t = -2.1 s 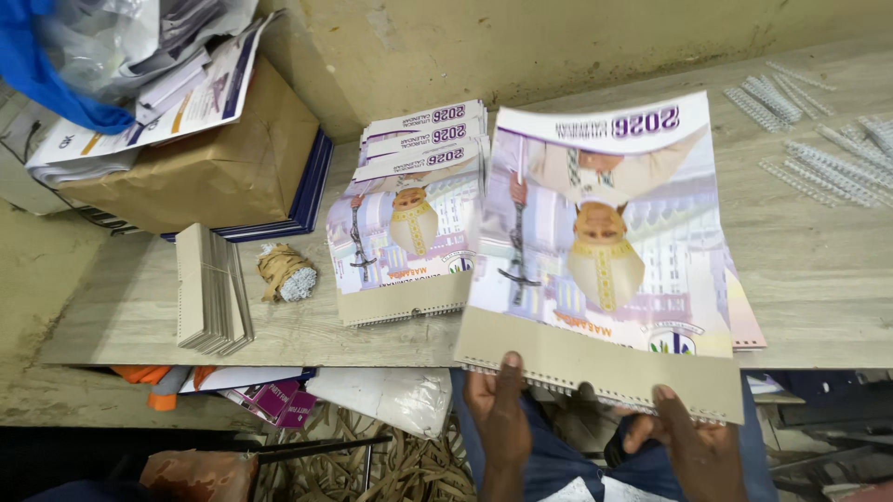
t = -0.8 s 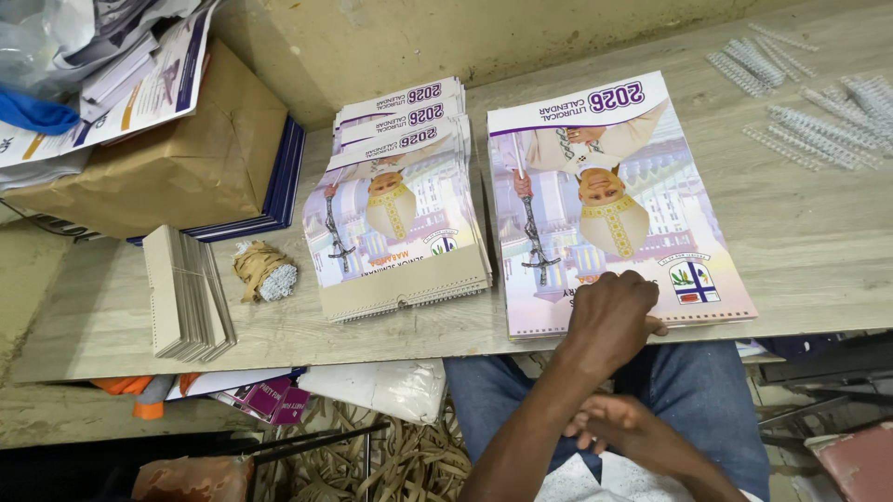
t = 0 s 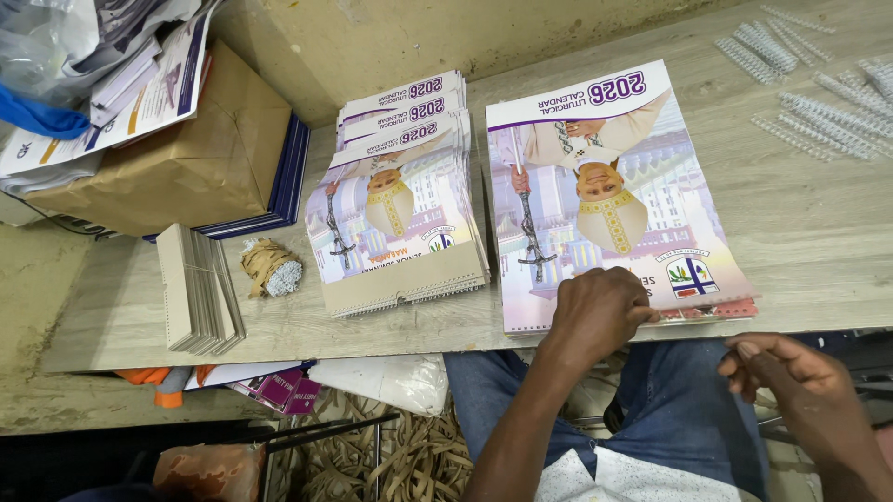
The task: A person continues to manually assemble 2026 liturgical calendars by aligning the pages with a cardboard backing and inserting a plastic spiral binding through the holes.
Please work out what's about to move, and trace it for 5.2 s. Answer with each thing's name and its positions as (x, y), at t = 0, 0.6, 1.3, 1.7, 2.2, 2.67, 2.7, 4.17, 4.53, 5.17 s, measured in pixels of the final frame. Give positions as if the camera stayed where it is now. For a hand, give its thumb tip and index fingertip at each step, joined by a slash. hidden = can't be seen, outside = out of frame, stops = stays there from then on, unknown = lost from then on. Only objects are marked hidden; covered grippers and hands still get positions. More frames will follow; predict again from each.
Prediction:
2026 calendar page set: (608, 198) (607, 198) (611, 199) (606, 195) (603, 194) (605, 197) (605, 197) (628, 235) (619, 239) (621, 231)
left hand: (659, 319)/(639, 320) (638, 303)/(625, 313) (612, 302)/(605, 283) (645, 312)/(644, 305) (614, 316)/(634, 301) (643, 313)/(643, 309) (644, 314)/(643, 310) (533, 370)/(543, 359) (530, 368)/(542, 377) (533, 362)/(535, 356)
right hand: (745, 356)/(727, 360) (768, 321)/(754, 324) (693, 312)/(718, 292) (677, 330)/(679, 309) (669, 309)/(672, 310) (658, 314)/(663, 300) (657, 315)/(663, 301) (716, 350)/(689, 383) unknown

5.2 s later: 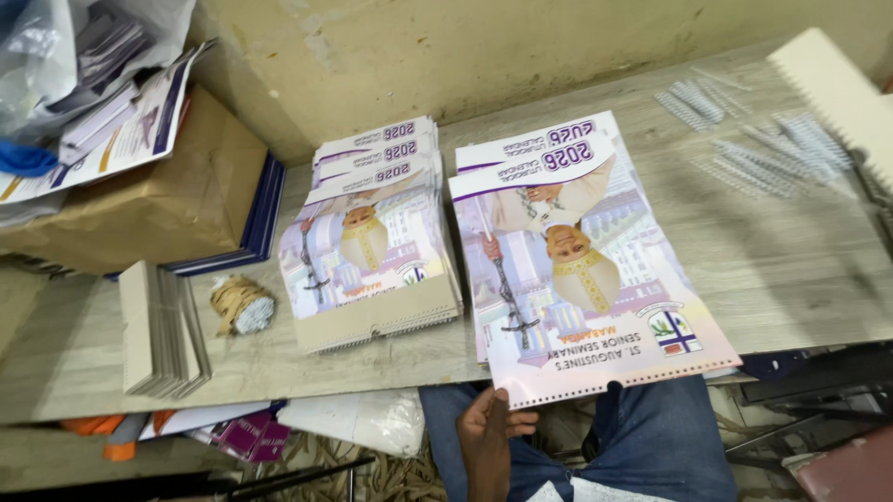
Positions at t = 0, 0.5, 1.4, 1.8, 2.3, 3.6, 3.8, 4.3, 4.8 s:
punched cardboard strip: hidden (628, 371) (621, 372) (626, 371) (623, 369) (623, 361) (621, 361) (623, 357) (620, 351)
white spiral binding: hidden hidden hidden (641, 285) (524, 417) (570, 401) (568, 399) (561, 397) (559, 396)
left hand: (504, 399)/(507, 392) (507, 409)/(521, 419) (503, 411)/(515, 416) (507, 409)/(520, 407) (510, 405)/(522, 418) (531, 412)/(528, 407) (531, 410)/(523, 405) (537, 408)/(520, 393) (530, 401)/(535, 409)

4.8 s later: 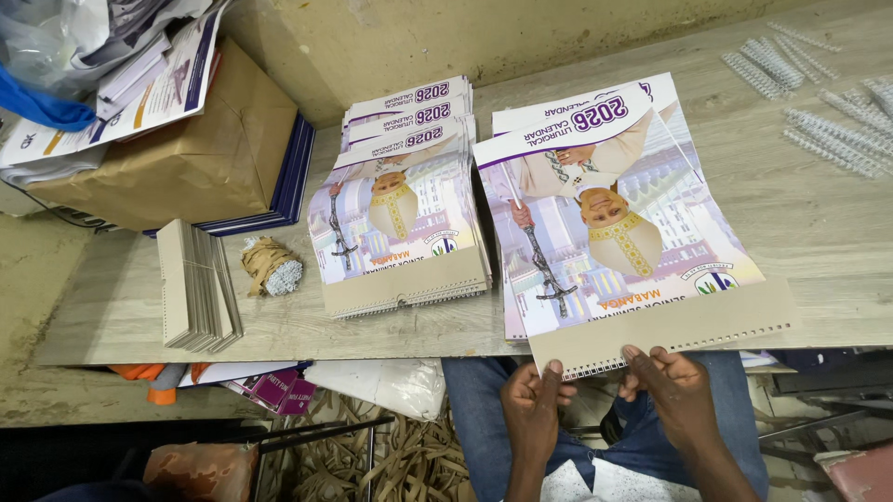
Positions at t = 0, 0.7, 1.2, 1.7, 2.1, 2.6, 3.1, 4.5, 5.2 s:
2026 calendar page set: (618, 231) (607, 239) (610, 240) (608, 239) (603, 245) stops
punched cardboard strip: (663, 328) (641, 344) (637, 349) (633, 349) (628, 354) (627, 355) (627, 353) (615, 348) (619, 348)
white spiral binding: (592, 368) (575, 376) (569, 381) (565, 380) (560, 385) (559, 386) (560, 382) stops
white spiral binding: hidden hidden hidden hidden hidden hidden (731, 363) (681, 370) (688, 371)
small tangle of white spiral bindings: hidden hidden (820, 137) (750, 169) (758, 195) stops
left hand: (562, 371)/(565, 379) (582, 372)/(604, 395) (572, 377)/(595, 395) (566, 376)/(589, 390) (562, 377)/(587, 397) (560, 377)/(582, 393) (619, 369)/(637, 387) (639, 373)/(642, 381) (639, 366)/(646, 378)
right hand: (627, 360)/(636, 383) (725, 359)/(718, 380) (785, 182)/(844, 154) (763, 185)/(770, 185) (784, 171)/(787, 161) (799, 174)/(807, 184) (728, 369)/(727, 364) (727, 370)/(714, 373) (683, 372)/(661, 395)

